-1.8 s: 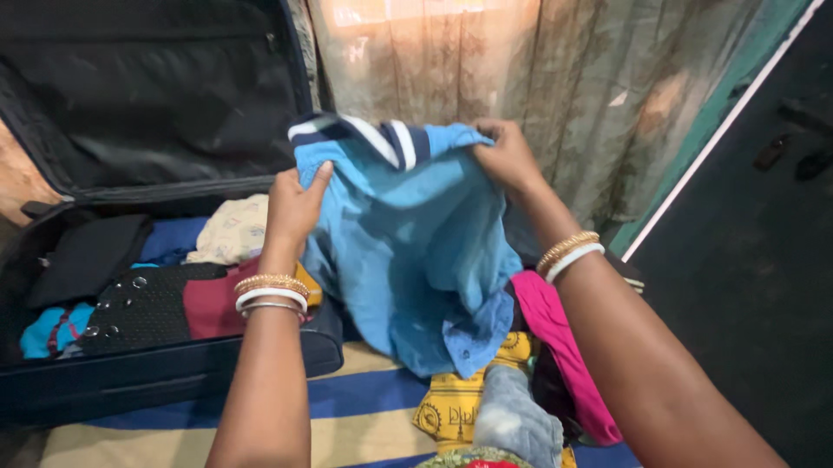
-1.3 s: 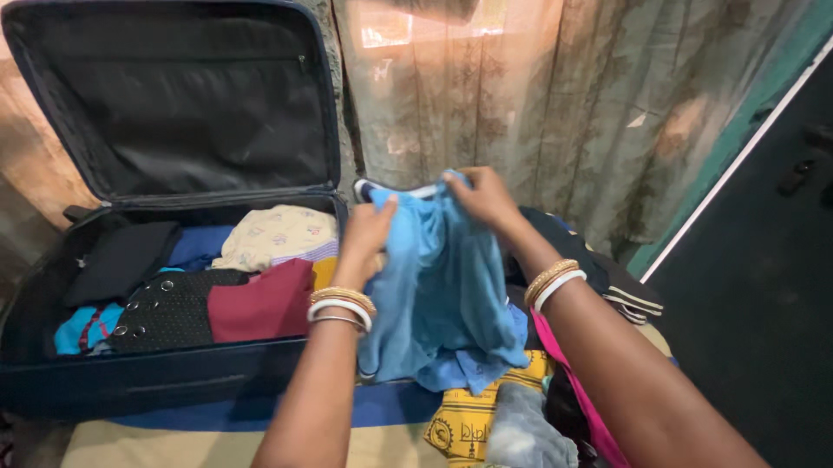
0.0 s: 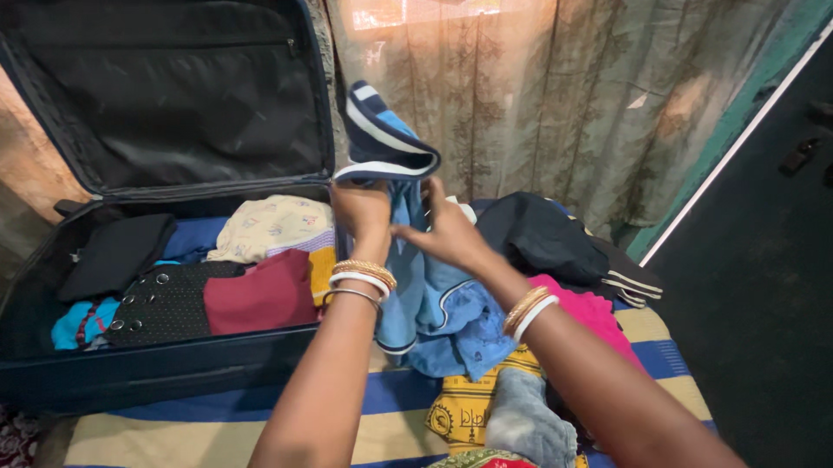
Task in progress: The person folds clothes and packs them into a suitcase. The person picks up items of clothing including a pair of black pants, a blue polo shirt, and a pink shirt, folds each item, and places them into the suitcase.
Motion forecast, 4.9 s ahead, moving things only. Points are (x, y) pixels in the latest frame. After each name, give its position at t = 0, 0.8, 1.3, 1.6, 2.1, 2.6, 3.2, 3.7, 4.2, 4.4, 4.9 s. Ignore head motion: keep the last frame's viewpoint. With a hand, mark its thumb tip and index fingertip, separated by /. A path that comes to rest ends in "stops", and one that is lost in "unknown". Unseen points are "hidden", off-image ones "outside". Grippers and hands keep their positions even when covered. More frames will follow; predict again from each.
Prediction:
blue polo shirt: (419, 266) (410, 224) (408, 214) (392, 191) (428, 235) (410, 243) (377, 231) (378, 240) (382, 255) stops
left hand: (383, 174)/(359, 168) (345, 134)/(325, 123) (341, 136)/(320, 119) (275, 123)/(318, 108) (374, 208)/(389, 204) (310, 194)/(371, 188) (270, 142)/(322, 116) (263, 163)/(310, 139) (318, 166)/(360, 155) (337, 161)/(374, 153) (294, 149)/(334, 137)
right hand: (394, 228)/(420, 185) (439, 163)/(436, 165) (422, 205)/(415, 173) (408, 177)/(392, 163) (458, 122)/(448, 118) (442, 132)/(435, 130) (440, 183)/(434, 170) (465, 185)/(463, 171) (449, 180)/(456, 180) (416, 234)/(415, 227) (436, 213)/(432, 215)

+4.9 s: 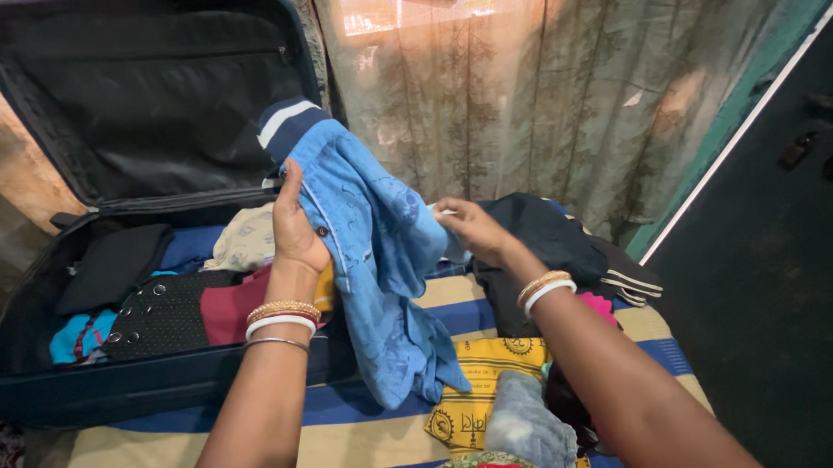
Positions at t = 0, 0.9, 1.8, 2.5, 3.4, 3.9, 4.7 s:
blue polo shirt: (377, 260) (381, 257) (394, 275) (410, 260) (400, 233) (425, 275) (427, 280)
left hand: (289, 157)/(329, 145) (317, 157)/(358, 146) (438, 163)/(425, 176) (371, 217)/(393, 225) (351, 141)/(367, 164) (400, 169)/(423, 185) (412, 215)/(412, 205)
right hand: (433, 218)/(429, 219) (388, 210)/(388, 204) (385, 238)/(370, 246) (447, 189)/(422, 198) (439, 179)/(429, 186) (417, 247)/(404, 171) (412, 219)/(412, 195)

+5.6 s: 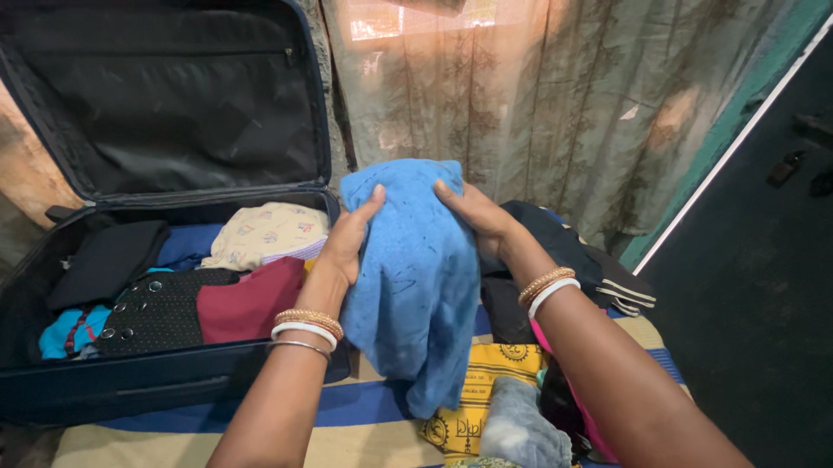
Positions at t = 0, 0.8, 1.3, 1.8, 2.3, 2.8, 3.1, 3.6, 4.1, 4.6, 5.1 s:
blue polo shirt: (414, 266) (423, 246) (436, 252) (425, 263) (366, 190) (410, 220) (421, 229) (419, 241) (387, 242) (370, 240) (368, 240)
left hand: (381, 189)/(396, 188) (380, 216)/(365, 209) (385, 212)/(379, 200) (391, 202)/(412, 206) (346, 191)/(364, 179) (378, 229)/(405, 215) (394, 231)/(405, 238) (392, 220)/(403, 227) (364, 236)/(379, 228) (349, 231)/(366, 224) (330, 236)/(345, 223)
right hand: (437, 185)/(421, 183) (449, 157)/(460, 147) (453, 161)/(442, 168) (428, 160)/(437, 156) (434, 195)/(432, 208) (468, 206)/(423, 207) (456, 212)/(431, 215) (437, 201)/(425, 214) (407, 262)/(396, 226) (401, 284)/(392, 254) (422, 232)/(418, 220)

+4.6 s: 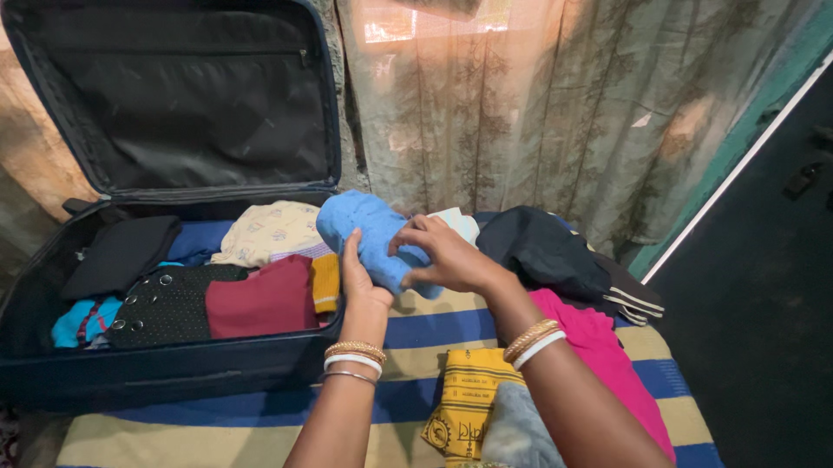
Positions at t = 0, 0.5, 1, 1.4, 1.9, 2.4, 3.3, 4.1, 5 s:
blue polo shirt: (375, 241) (373, 240) (413, 268) (409, 264) (367, 245) (411, 244) (423, 251) (446, 276) (392, 269)
left hand: (355, 231)/(371, 224) (335, 235)/(350, 223) (363, 239)/(386, 233) (364, 245)/(385, 240) (318, 238)/(337, 226) (366, 224)/(384, 214) (358, 236)/(396, 230) (413, 236)/(422, 226) (359, 248)/(379, 235)
right hand: (406, 285)/(397, 255) (427, 234)/(424, 221) (426, 198)/(437, 201) (419, 187)/(422, 181) (444, 228)/(436, 218) (439, 197)/(417, 214) (456, 221)/(439, 225) (448, 205)/(434, 214) (370, 253)/(364, 229)

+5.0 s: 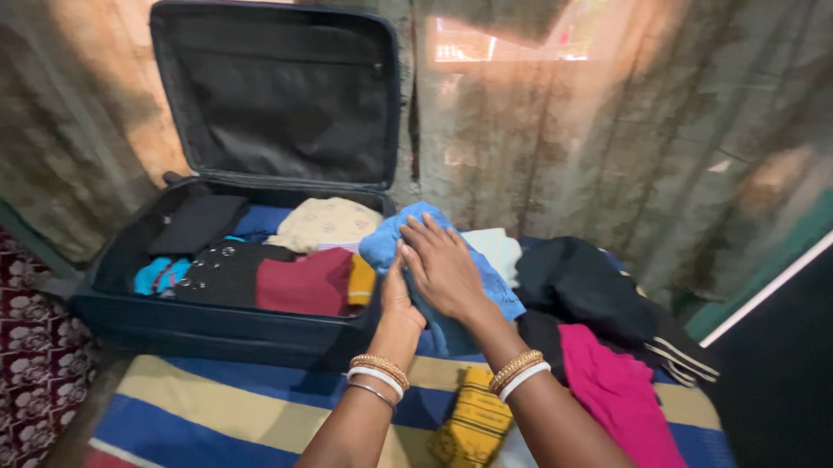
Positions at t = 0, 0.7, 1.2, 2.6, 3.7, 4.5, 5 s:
blue polo shirt: (423, 266) (245, 248) (238, 261) (189, 288) (189, 277) stops
left hand: (398, 244)/(419, 235) (227, 234)/(258, 231) (205, 241)/(220, 247) (188, 321)/(195, 276) (219, 262)/(196, 246) (295, 261)/(275, 239) (415, 267)/(398, 245)
right hand: (404, 248)/(403, 226) (283, 244)/(289, 243) (263, 250)/(273, 253) (215, 297)/(200, 271) (237, 261)/(247, 262) (314, 259)/(313, 259) (420, 257)/(418, 257)

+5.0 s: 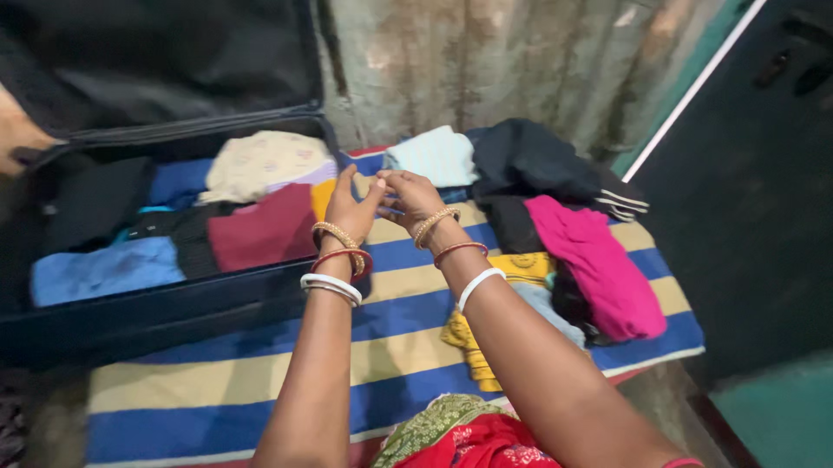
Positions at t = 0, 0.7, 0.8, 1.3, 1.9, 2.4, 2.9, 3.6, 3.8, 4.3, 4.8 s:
pink shirt: (599, 266) (599, 266) (576, 268) (562, 254) (426, 152) (440, 197) (447, 149) (423, 183) (437, 172) (466, 175) (443, 185)
left hand: (380, 186)/(351, 169) (548, 240)/(532, 240) (548, 250)/(540, 256) (516, 203)/(523, 216) (385, 97)/(389, 95) (416, 148)/(385, 138) (425, 151)/(418, 145) (354, 50)/(365, 53) (345, 37)/(351, 32) (440, 116)/(429, 108) (425, 151)/(416, 115)
right hand: (382, 174)/(379, 175) (552, 213)/(558, 208) (555, 235)/(568, 225) (539, 219)/(544, 216) (444, 144)/(429, 149) (452, 122)/(443, 126) (491, 63)/(485, 66) (438, 152)/(434, 133) (434, 173)/(422, 168) (470, 93)/(462, 100) (444, 96)/(438, 104)

